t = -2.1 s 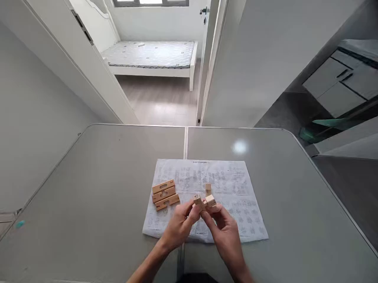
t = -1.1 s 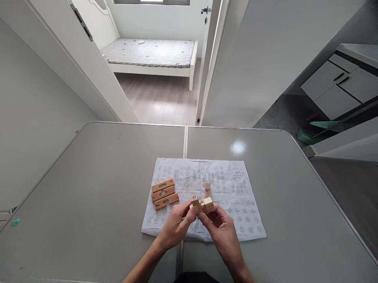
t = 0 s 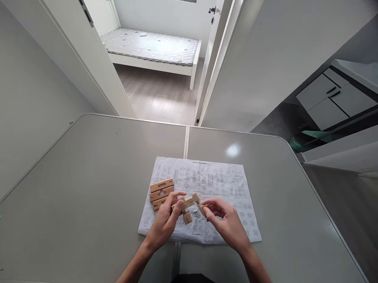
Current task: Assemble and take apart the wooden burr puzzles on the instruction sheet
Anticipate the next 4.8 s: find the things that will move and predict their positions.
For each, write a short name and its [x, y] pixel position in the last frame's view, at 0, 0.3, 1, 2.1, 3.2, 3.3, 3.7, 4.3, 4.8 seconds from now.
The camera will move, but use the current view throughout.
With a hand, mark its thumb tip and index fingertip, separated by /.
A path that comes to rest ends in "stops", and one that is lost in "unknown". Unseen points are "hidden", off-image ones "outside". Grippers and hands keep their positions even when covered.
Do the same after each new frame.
pale notched wooden puzzle bar: [187, 215] [187, 216] [196, 222] [212, 238] [197, 211] [207, 196] [233, 177] [237, 175] [237, 174]
pale notched wooden puzzle bar: [190, 201] [189, 206] [199, 212] [210, 231] [199, 206] [208, 192] [235, 174] [239, 171] [239, 172]
pale notched wooden key bar: [201, 209] [197, 214] [206, 221] [220, 236] [197, 208] [207, 194] [234, 176] [238, 174] [239, 174]
flat wooden slat with closed slot: [161, 185] [161, 185] [161, 185] [161, 185] [161, 185] [161, 185] [165, 183] [184, 183] [189, 183]
flat notched wooden slat: [162, 193] [162, 193] [162, 193] [162, 193] [162, 193] [162, 193] [165, 191] [190, 189] [201, 187]
flat notched wooden slat: [160, 203] [160, 203] [160, 203] [160, 203] [160, 203] [160, 203] [166, 200] [189, 199] [196, 199]
left hand: [182, 200]/[186, 199] [186, 203]/[186, 209] [197, 213]/[195, 208] [210, 243]/[215, 216] [190, 232]/[193, 188] [182, 212]/[182, 182] [165, 206]/[161, 181] [185, 203]/[184, 181] [185, 186]/[183, 182]
right hand: [204, 207]/[201, 207] [198, 215]/[196, 215] [206, 221]/[205, 221] [224, 233]/[218, 228] [206, 206]/[204, 219] [215, 194]/[213, 209] [237, 179]/[236, 187] [242, 175]/[241, 183] [243, 178]/[243, 180]

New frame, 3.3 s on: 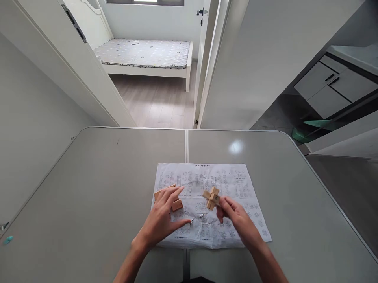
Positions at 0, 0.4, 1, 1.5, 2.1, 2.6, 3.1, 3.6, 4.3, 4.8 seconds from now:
pale notched wooden puzzle bar: [211, 200] [237, 178] [241, 175] stops
pale notched wooden puzzle bar: [213, 197] [238, 175] [242, 172] stops
pale notched wooden key bar: [212, 199] [237, 178] [242, 175] stops
flat wooden slat with closed slot: [164, 191] [169, 190] [188, 188] [193, 188] [193, 188] [187, 183] [182, 181] [186, 185] [190, 186] [194, 188]
flat notched wooden slat: [167, 201] [170, 198] [194, 195] [206, 192] stops
flat notched wooden slat: [176, 206] [171, 208] [194, 205] [202, 204] [201, 204] [199, 207] [202, 208] [200, 193] [201, 195] [197, 200]
left hand: [188, 219]/[186, 188] [171, 213]/[164, 189] [191, 208]/[187, 186] [189, 191]/[186, 187] [188, 191]/[187, 192] [183, 188]/[183, 190] [178, 186]/[180, 185] [183, 191]/[184, 186] [187, 195]/[189, 186] [185, 194]/[189, 189]
right hand: [220, 198]/[220, 212] [241, 179]/[241, 187] [246, 175]/[246, 183] [247, 178]/[248, 179] [213, 207]/[209, 198] [208, 208]/[206, 201] [208, 208]/[205, 210] [200, 198]/[198, 201] [200, 198]/[198, 203] [197, 208]/[192, 205]

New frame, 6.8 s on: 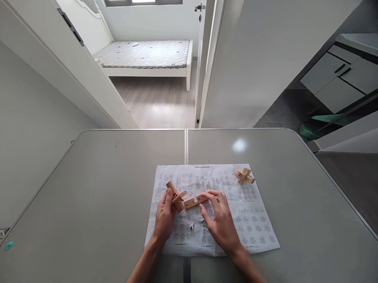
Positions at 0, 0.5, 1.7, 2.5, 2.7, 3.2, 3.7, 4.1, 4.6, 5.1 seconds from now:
flat wooden slat with closed slot: [179, 197] [187, 199] [189, 208] [192, 211] [190, 212] [192, 215] [193, 216] [216, 193] [228, 181] [226, 179]
flat notched wooden slat: [196, 201] [199, 206] [197, 198] [199, 205] [196, 205] [195, 204] [194, 212] [215, 191] [227, 181] [226, 179]
flat notched wooden slat: [175, 197] [181, 197] [201, 196] [200, 201] [199, 201] [197, 200] [199, 208] [214, 187] [226, 178] [225, 176]
left hand: [171, 190]/[178, 196] [177, 193]/[184, 194] [194, 206]/[191, 205] [190, 227]/[198, 196] [189, 229]/[195, 194] [193, 232]/[195, 195] [187, 236]/[195, 194] [181, 202]/[187, 184] [178, 198]/[185, 186] [177, 197]/[185, 188]
right hand: [203, 204]/[200, 198] [203, 207]/[203, 206] [205, 205]/[208, 216] [207, 212]/[209, 221] [204, 212]/[205, 220] [203, 210]/[204, 219] [202, 223]/[203, 232] [220, 200]/[222, 212] [232, 187]/[236, 191] [217, 195]/[218, 203]

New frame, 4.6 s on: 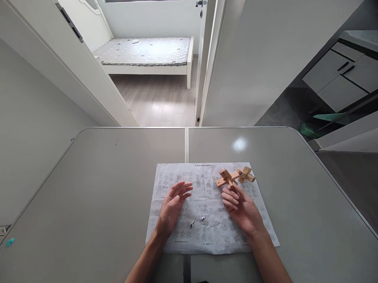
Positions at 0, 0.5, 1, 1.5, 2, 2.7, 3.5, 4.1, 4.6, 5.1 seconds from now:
left hand: [178, 196]/[185, 184] [177, 195]/[185, 186] [165, 189]/[174, 182] [168, 191]/[177, 184] stops
right hand: [232, 186]/[236, 189] [217, 193]/[218, 202] [207, 198]/[205, 203] [205, 195]/[204, 203] stops

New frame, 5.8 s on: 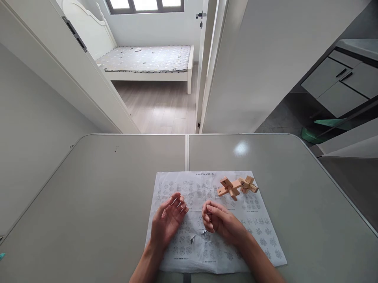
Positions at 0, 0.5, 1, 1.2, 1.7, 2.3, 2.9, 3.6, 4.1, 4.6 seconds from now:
pale notched wooden puzzle bar: [248, 185] [248, 185] [248, 185] [248, 185] [251, 181] [254, 181] [205, 213] [191, 220] [193, 221] [192, 217]
pale notched wooden puzzle bar: [249, 182] [249, 182] [249, 182] [249, 182] [251, 180] [254, 179] [206, 211] [191, 217] [193, 217] [192, 214]
pale notched wooden key bar: [250, 186] [250, 186] [250, 186] [250, 186] [253, 182] [255, 182] [206, 213] [192, 222] [196, 220] [195, 218]
left hand: [171, 200]/[178, 195] [171, 200]/[177, 194] [171, 200]/[177, 195] [170, 200]/[177, 195] [171, 201]/[177, 195] [171, 200]/[177, 195] [185, 217]/[192, 202] [188, 236]/[199, 201] [199, 234]/[197, 202] [197, 222]/[201, 211]
right hand: [207, 207]/[205, 214] [207, 207]/[207, 216] [243, 195]/[246, 201] [249, 191]/[251, 188] [254, 189]/[259, 183] [256, 186]/[256, 186] [213, 221]/[208, 212] [195, 227]/[193, 232] [203, 225]/[201, 225] [202, 223]/[197, 220]

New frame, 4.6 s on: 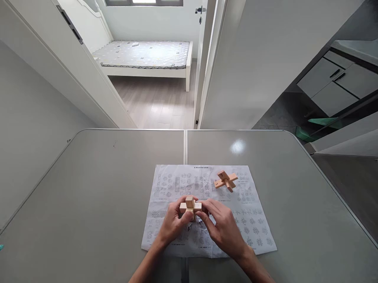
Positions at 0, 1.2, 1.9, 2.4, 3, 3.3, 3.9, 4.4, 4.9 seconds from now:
pale notched wooden puzzle bar: [190, 206] [186, 221] [185, 224] [187, 224] [182, 203] [190, 206] [189, 204] stops
pale notched wooden puzzle bar: [190, 203] [185, 210] [183, 215] [186, 216] [179, 194] [185, 196] [196, 205] stops
pale notched wooden key bar: [193, 207] [191, 210] [190, 214] [196, 214] [198, 207] [201, 210] hidden hidden hidden
left hand: [195, 211]/[198, 202] [184, 205]/[193, 215] [177, 212]/[194, 208] [186, 201]/[189, 212] [175, 194]/[184, 200] [181, 198]/[189, 200] [191, 206]/[196, 199] [192, 209]/[191, 194] [191, 212]/[185, 198]
right hand: [199, 212]/[194, 210] [195, 213]/[190, 208] [191, 220]/[191, 215] [196, 221]/[194, 219] [202, 211]/[200, 207] [199, 213]/[198, 209] [198, 215]/[199, 214] [198, 213]/[199, 214] [196, 211]/[195, 213]

